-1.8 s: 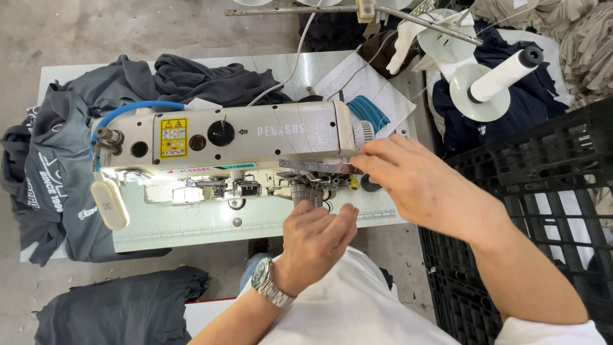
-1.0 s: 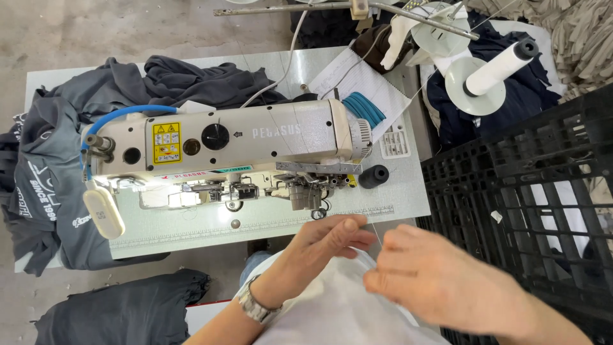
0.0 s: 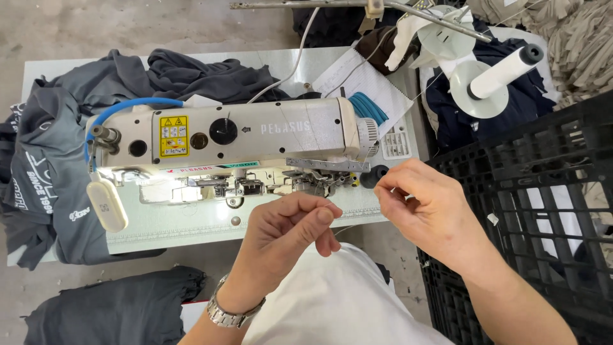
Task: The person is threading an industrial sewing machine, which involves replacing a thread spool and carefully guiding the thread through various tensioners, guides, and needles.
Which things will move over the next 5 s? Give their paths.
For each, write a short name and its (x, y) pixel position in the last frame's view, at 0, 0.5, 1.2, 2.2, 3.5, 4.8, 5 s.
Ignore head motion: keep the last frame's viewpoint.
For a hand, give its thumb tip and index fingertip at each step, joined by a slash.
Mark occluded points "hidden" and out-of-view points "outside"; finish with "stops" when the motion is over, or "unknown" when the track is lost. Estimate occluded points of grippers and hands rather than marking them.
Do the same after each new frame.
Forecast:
thin white thread: (362, 206) (356, 202) (350, 186) (340, 183) (364, 211) (362, 175) (357, 176)
left hand: (325, 213)/(339, 215) (319, 205)/(332, 208) (312, 198)/(325, 199) (298, 192)/(313, 185) (357, 217)/(362, 215) (300, 203)/(306, 182) (300, 202)/(306, 183)
right hand: (383, 196)/(380, 200) (379, 187)/(379, 192) (373, 179)/(371, 184) (357, 190)/(357, 180) (372, 224)/(366, 213) (372, 185)/(367, 179) (369, 188)/(362, 178)

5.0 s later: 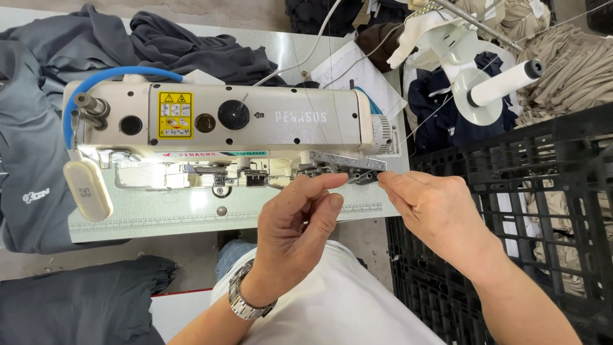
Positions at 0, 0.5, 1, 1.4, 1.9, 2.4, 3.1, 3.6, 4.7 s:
thin white thread: (377, 174) (374, 173) (371, 173) (365, 172) (364, 174) (378, 185) (383, 177) (382, 174) (371, 172)
left hand: (335, 200)/(344, 181) (337, 199)/(346, 179) (337, 197)/(344, 176) (331, 194)/(339, 170) (339, 193)/(348, 168) (355, 202)/(370, 187) (351, 184)/(373, 173) (367, 180)/(374, 175) (349, 189)/(355, 173)
right hand: (388, 188)/(383, 178) (380, 182)/(379, 175) (381, 177)/(376, 176) (369, 186)/(370, 172) (372, 185)/(374, 176) (386, 183)/(391, 196) (395, 194)/(394, 199) (394, 194)/(387, 180) (372, 186)/(376, 176)

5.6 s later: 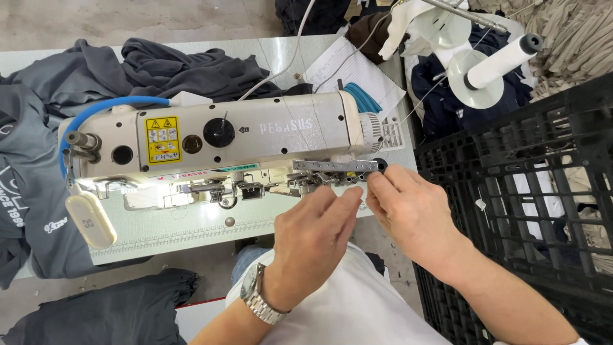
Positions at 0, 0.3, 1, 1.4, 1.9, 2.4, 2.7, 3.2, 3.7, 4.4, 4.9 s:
left hand: (348, 202)/(357, 190) (340, 195)/(362, 177) (350, 184)/(362, 175) (339, 202)/(338, 181) (317, 205)/(320, 188) (355, 217)/(334, 196) (361, 206)/(348, 193) (343, 201)/(348, 197) (353, 217)/(362, 208) (348, 185)/(354, 183) (360, 204)/(367, 205)
right hand: (379, 183)/(380, 189) (386, 186)/(381, 181) (377, 178)/(374, 175) (375, 176)/(374, 178) (370, 182)/(368, 177) (373, 183)/(368, 181) (369, 185)/(366, 179) (369, 184)/(361, 187) (369, 180)/(375, 205) (382, 188)/(377, 173) (362, 191)/(366, 173)

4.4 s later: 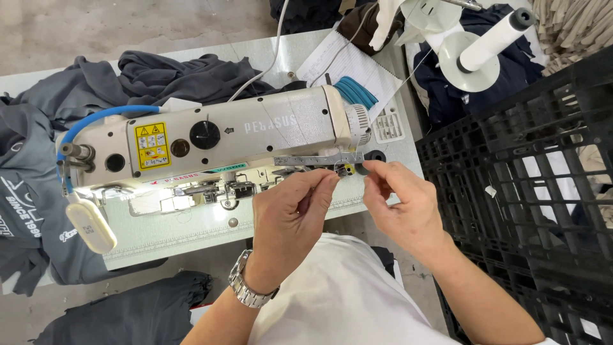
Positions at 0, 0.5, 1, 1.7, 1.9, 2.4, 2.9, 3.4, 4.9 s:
thin white thread: (351, 170) (351, 183) (350, 175) (354, 172) (352, 173) (348, 169) (349, 171) (349, 169) (343, 169)
left hand: (330, 179)/(337, 177) (343, 197)/(351, 198) (341, 182)/(349, 177) (342, 178)/(344, 173) (340, 176)/(342, 172) (337, 175)/(340, 170) (340, 177)/(345, 172) (342, 176)/(346, 171) (337, 178)/(340, 175)
right hand: (373, 180)/(365, 165) (351, 185)/(352, 166) (349, 185)/(350, 168) (366, 173)/(359, 171) (364, 172)/(357, 172) (362, 170)/(352, 171) (359, 178)/(351, 169) (355, 175)/(348, 169) (348, 175)/(345, 170)

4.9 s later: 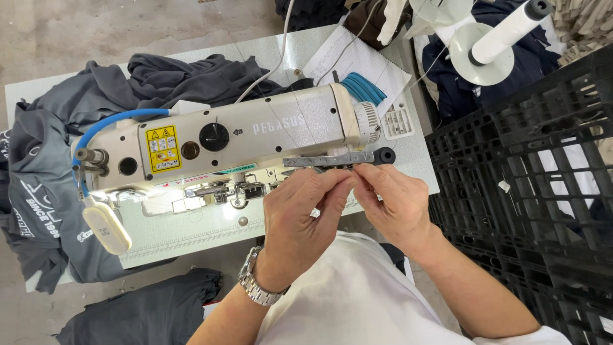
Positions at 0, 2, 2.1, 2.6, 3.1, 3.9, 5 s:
thin white thread: (352, 171) (363, 175) (361, 174) (361, 168) (362, 170) (365, 168) (367, 171)
left hand: (348, 180)/(350, 178) (347, 184)/(343, 181) (351, 181)/(347, 178) (355, 175)/(353, 169) (357, 180)/(360, 171) (353, 169)/(351, 164) (361, 174)/(363, 168)
right hand: (358, 175)/(355, 170) (374, 189)/(363, 178) (370, 188)/(363, 176) (360, 177)/(367, 168) (361, 174)/(363, 168) (371, 177)/(370, 167) (370, 176)/(370, 171)

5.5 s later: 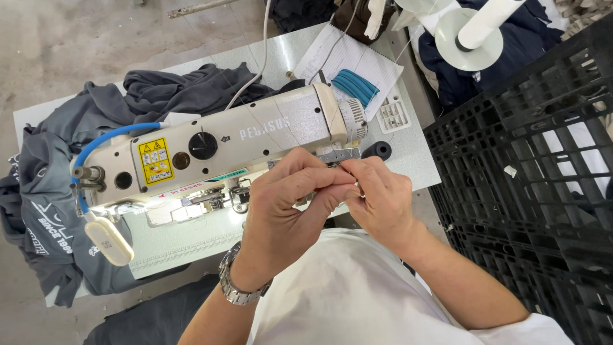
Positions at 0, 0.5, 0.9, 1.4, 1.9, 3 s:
thin white thread: (354, 180) (337, 165) (335, 168) (318, 163) (333, 177) (347, 161)
left hand: (347, 186)/(349, 179) (292, 171)/(308, 177) (306, 172)/(316, 179) (276, 178)/(285, 170) (307, 189)/(316, 199) (236, 183)/(220, 170)
right hand: (363, 180)/(347, 165) (351, 172)/(346, 167) (347, 173)/(344, 166) (348, 168)/(346, 165) stops

